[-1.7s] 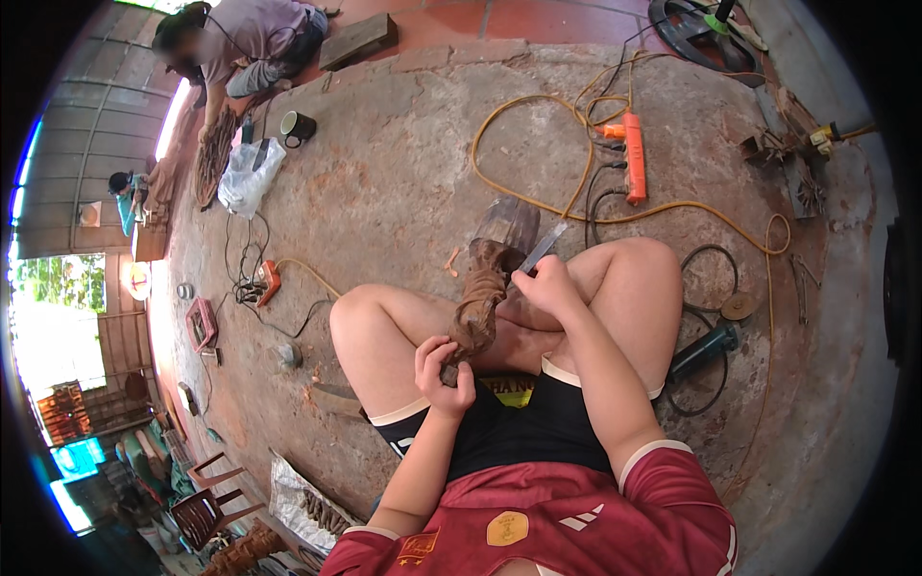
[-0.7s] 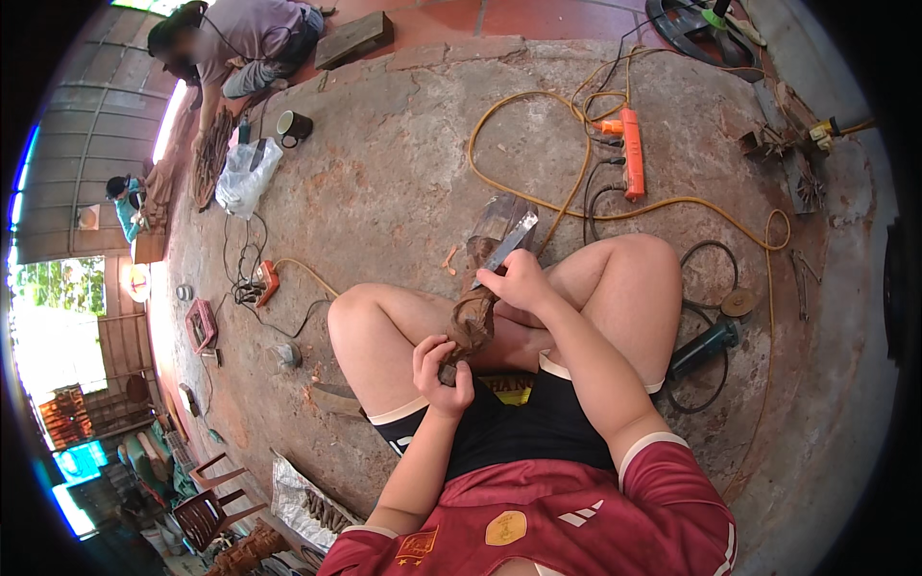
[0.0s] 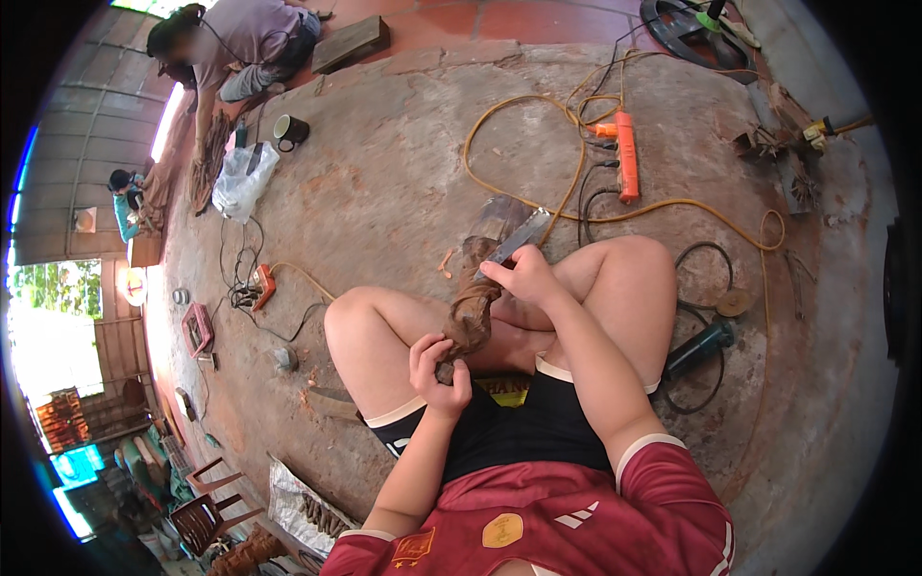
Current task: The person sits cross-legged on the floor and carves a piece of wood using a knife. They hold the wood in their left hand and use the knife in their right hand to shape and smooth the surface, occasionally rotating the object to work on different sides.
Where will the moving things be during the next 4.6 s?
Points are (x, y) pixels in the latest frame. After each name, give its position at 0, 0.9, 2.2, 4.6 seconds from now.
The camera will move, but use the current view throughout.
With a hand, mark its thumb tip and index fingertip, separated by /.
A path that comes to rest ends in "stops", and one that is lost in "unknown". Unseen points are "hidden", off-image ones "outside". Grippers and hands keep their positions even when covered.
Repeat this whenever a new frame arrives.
carved wooden figure: (478, 281) (463, 247) (497, 296) (495, 296)
flat steel carving knife: (516, 240) (541, 222) (529, 257) (524, 266)
left hand: (457, 359)/(449, 342) (415, 278)/(409, 265) (497, 374)/(493, 346) (505, 378)/(500, 350)
right hand: (483, 266)/(491, 274) (510, 229)/(510, 236) (504, 273)/(506, 276) (505, 293)/(507, 285)

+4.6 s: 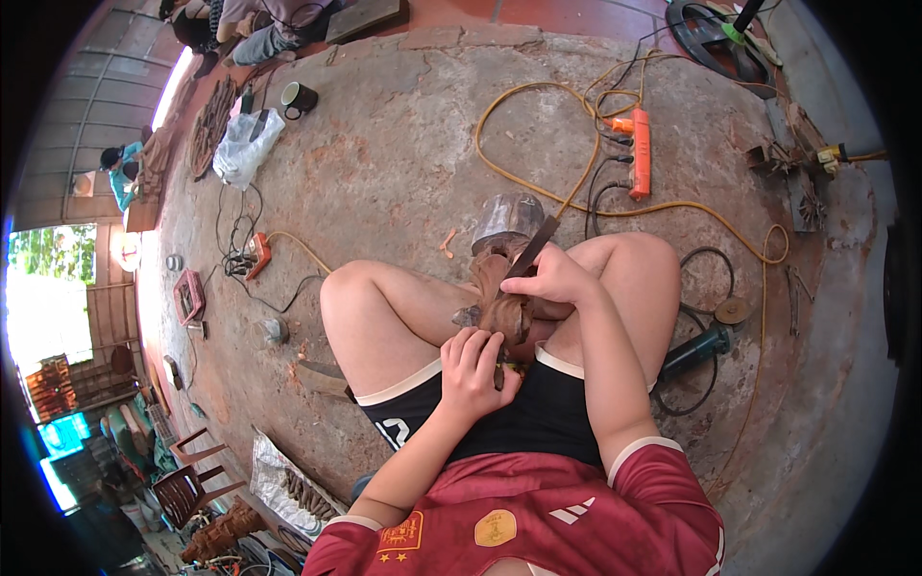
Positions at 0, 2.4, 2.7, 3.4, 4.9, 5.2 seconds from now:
carved wooden figure: (498, 279) (501, 280) (502, 281) (502, 279) (479, 261) (478, 261)
flat steel carving knife: (529, 252) (538, 238) (539, 235) (549, 221) (527, 234) (528, 234)
left hand: (502, 365)/(500, 335) (505, 367)/(500, 338) (505, 368)/(500, 338) (499, 367)/(497, 337) (461, 335)/(451, 305) (455, 332)/(447, 303)
right hand: (508, 278)/(510, 269) (511, 265)/(517, 258) (514, 255)/(522, 250) (514, 233)/(528, 238) (492, 261)/(502, 264) (490, 258)/(498, 260)

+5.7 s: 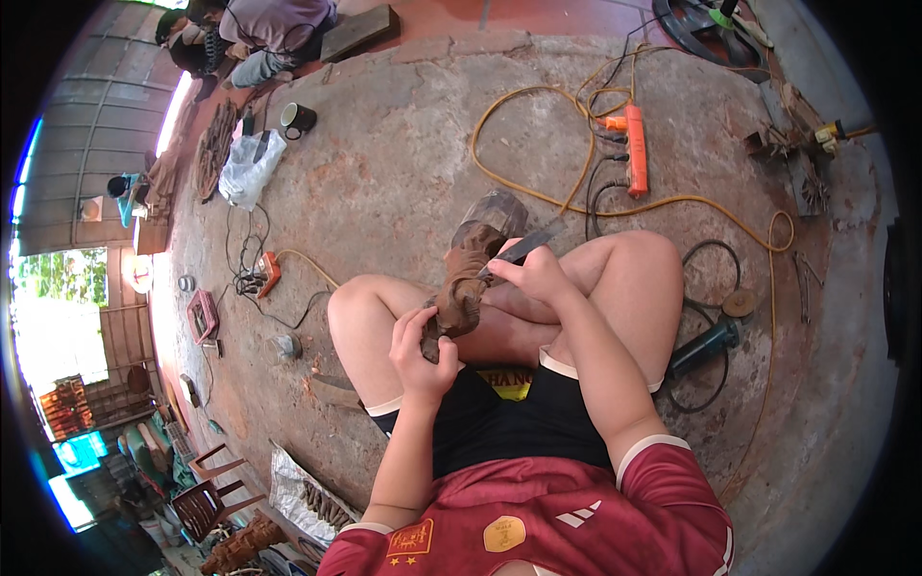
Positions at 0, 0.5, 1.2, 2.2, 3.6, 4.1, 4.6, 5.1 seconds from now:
carved wooden figure: (468, 269) (461, 265) (459, 266) (464, 271) (460, 265) (458, 257) (480, 212) (474, 200)
flat steel carving knife: (516, 252) (526, 242) (529, 240) (539, 232) (540, 229) (551, 222) (581, 211) (588, 210)
left hand: (441, 338)/(432, 310) (424, 338)/(416, 313) (432, 340)/(423, 315) (443, 343)/(435, 317) (431, 330)/(424, 306) (435, 304)/(424, 283) (461, 190)/(446, 195) (435, 249)/(401, 216)
right hand: (492, 264)/(501, 265) (495, 253)/(501, 252) (504, 250)/(510, 251) (511, 239)/(521, 241) (510, 238)/(521, 239) (523, 226)/(531, 229) (550, 207)/(557, 211) (554, 203)/(563, 209)

